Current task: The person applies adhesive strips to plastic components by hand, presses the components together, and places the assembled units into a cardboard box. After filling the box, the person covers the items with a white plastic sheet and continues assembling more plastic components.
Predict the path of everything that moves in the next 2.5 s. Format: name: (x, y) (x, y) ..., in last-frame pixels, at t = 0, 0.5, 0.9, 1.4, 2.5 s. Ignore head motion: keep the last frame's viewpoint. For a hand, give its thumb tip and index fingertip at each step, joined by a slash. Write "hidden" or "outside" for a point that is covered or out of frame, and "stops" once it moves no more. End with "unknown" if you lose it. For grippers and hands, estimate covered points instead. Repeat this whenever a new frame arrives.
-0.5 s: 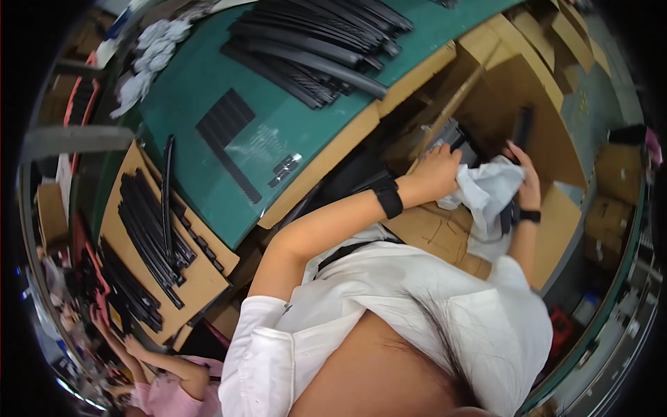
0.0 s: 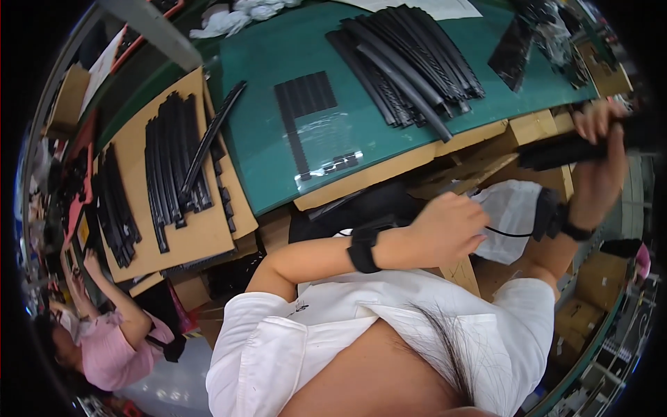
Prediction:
bundle of black plastic strips: (589, 146) (317, 132) (300, 112) (288, 97) (295, 122)
long curved black plastic strip: (212, 133) (212, 133) (212, 133) (212, 133) (153, 160)
bunch of black plastic strips: hidden hidden (439, 64) (435, 52) (341, 54)
left hand: (467, 241)/(485, 215) (345, 143)/(340, 137) (311, 141)/(287, 118) (304, 123)/(276, 105) (168, 166)/(150, 169)
right hand: (615, 128)/(607, 114) (341, 78)/(340, 65) (417, 67)/(425, 46) (422, 54)/(432, 40) (316, 19)/(312, 22)

